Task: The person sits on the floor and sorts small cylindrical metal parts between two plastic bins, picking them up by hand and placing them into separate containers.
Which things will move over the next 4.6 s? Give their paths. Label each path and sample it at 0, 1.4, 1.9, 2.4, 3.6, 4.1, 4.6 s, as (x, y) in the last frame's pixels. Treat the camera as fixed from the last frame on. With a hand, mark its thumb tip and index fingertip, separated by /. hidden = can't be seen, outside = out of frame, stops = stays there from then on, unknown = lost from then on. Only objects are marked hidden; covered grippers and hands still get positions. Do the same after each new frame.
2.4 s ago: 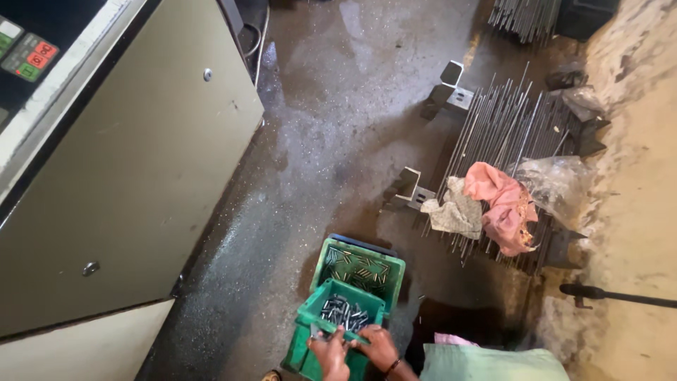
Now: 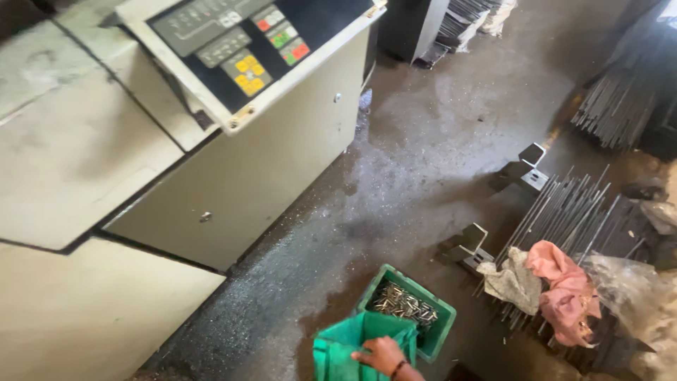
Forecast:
teal plastic bin: (365, 349) (312, 323) stops
small flat metal gauge: hidden (298, 371) outside (311, 333) hidden (328, 322) (286, 362)
left hand: (284, 361)/(276, 364) (303, 378)/(301, 373) (298, 370)/(301, 377) (319, 331)/(313, 324) (356, 317)/(354, 315) (336, 317)/(337, 317) (290, 344)/(282, 352)
right hand: (350, 355)/(366, 354) outside outside outside (387, 281)/(376, 262) (374, 299)/(365, 278) (384, 307)/(376, 288)

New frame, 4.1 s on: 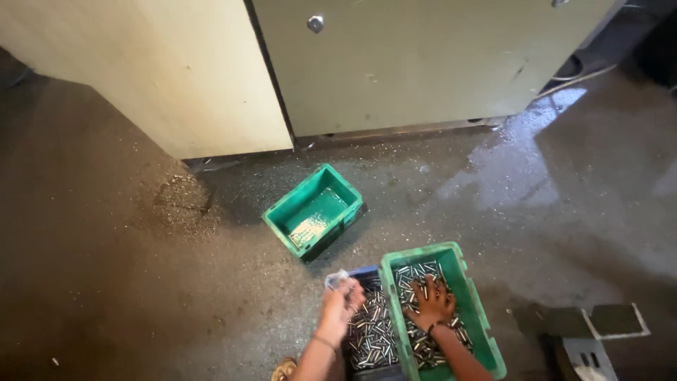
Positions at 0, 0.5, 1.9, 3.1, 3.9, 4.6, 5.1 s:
teal plastic bin: (313, 212) (313, 212) (156, 210) (166, 222) stops
small flat metal gauge: (336, 279) (266, 281) hidden (377, 364) (439, 333) (422, 323) (395, 336)
handful of steel pins: hidden hidden hidden (468, 360) (473, 356) (422, 363) (385, 366)
left hand: (349, 282)/(350, 283) (284, 269)/(272, 270) (200, 230)/(187, 235) (380, 369)/(385, 362) (431, 341)/(442, 329) (412, 335)/(423, 333) (376, 335)/(389, 343)
right hand: (403, 310)/(413, 279) (407, 330)/(415, 301) (407, 340)/(412, 310) (474, 336)/(468, 335) (499, 342)/(485, 338) (428, 360)/(421, 351) (433, 327)/(422, 316)

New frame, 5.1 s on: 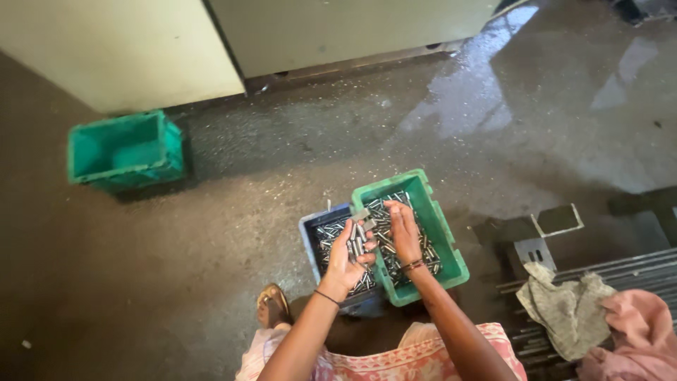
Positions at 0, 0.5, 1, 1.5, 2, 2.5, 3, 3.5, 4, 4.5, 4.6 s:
small flat metal gauge: (364, 219) (310, 223) (344, 230) (346, 219) (333, 213) (285, 247) (171, 341) (113, 354) (364, 311) (360, 311) (357, 304)
handful of steel pins: (357, 243) (307, 248) (329, 247) (335, 238) (335, 235) (294, 273) (192, 367) outside (355, 329) (351, 329) (348, 324)
left hand: (347, 221)/(359, 225) (298, 228)/(310, 232) (330, 222)/(339, 234) (329, 214)/(340, 226) (319, 215)/(330, 219) (271, 255)/(285, 254) (163, 357)/(180, 355) (101, 374)/(121, 372) (343, 302)/(356, 310) stops
right hand: (396, 209)/(387, 203) (354, 229)/(351, 224) (360, 230)/(353, 227) (371, 220)/(364, 217) (346, 234)/(348, 223) (301, 300)/(306, 281) outside outside (395, 321)/(382, 318) (373, 311)/(367, 303) (372, 307)/(367, 301)

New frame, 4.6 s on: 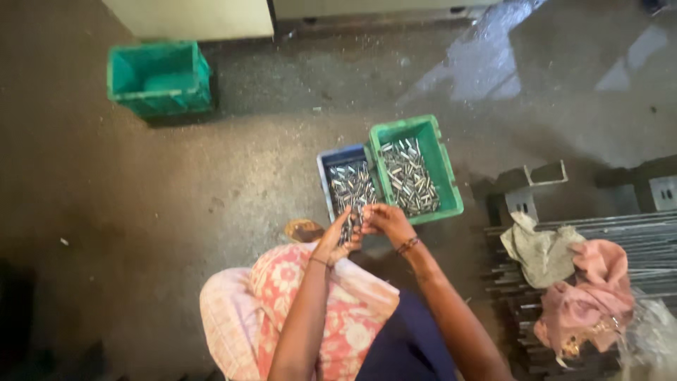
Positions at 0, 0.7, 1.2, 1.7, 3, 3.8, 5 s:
small flat metal gauge: (357, 215) (360, 223) (360, 224) (361, 225) (366, 227) (362, 220) (369, 226)
handful of steel pins: (347, 230) (350, 238) (350, 239) (354, 240) (360, 241) (357, 234) (360, 239)
right hand: (369, 217)/(365, 214) (373, 225)/(367, 221) (373, 226)/(368, 222) (377, 225)/(374, 221) (377, 231)/(374, 223) (376, 240)/(379, 232) (381, 226)/(377, 222)

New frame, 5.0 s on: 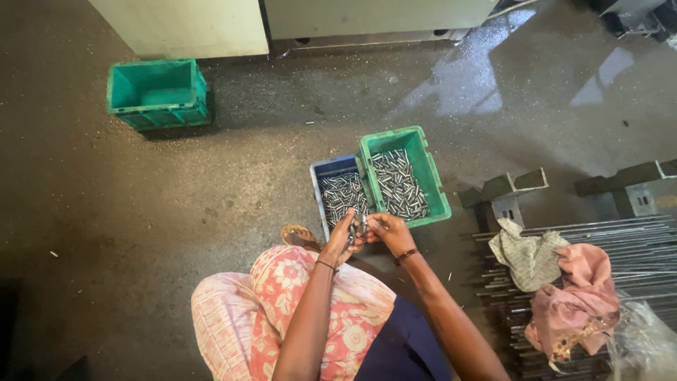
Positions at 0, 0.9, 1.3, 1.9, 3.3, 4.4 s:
small flat metal gauge: (360, 222) (360, 224) (345, 219) (351, 214) (336, 214) (338, 215)
handful of steel pins: (351, 235) (351, 237) (342, 229) (348, 229) (337, 229) (339, 228)
left hand: (349, 209)/(356, 225) (349, 210)/(356, 226) (337, 207)/(347, 220) (341, 209)/(353, 211) (324, 206)/(337, 214) (326, 205)/(338, 210)
right hand: (371, 222)/(367, 219) (374, 230)/(371, 226) (385, 215)/(380, 215) (350, 226)/(356, 223) (379, 209)/(373, 216) (351, 229)/(350, 226)

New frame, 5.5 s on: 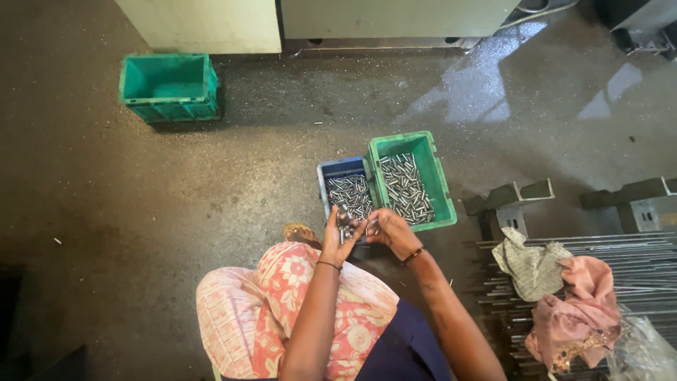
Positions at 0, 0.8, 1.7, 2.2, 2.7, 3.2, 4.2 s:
left hand: (334, 205)/(342, 216) (344, 208)/(355, 218) (351, 208)/(355, 221) (350, 207)/(359, 217) (328, 205)/(346, 208) (346, 207)/(357, 214) (341, 205)/(356, 212)
right hand: (378, 216)/(373, 219) (367, 220)/(364, 215) (365, 221)/(361, 220) (365, 219)/(360, 220) (353, 231)/(361, 223) (362, 218)/(360, 215) (366, 214)/(360, 210)

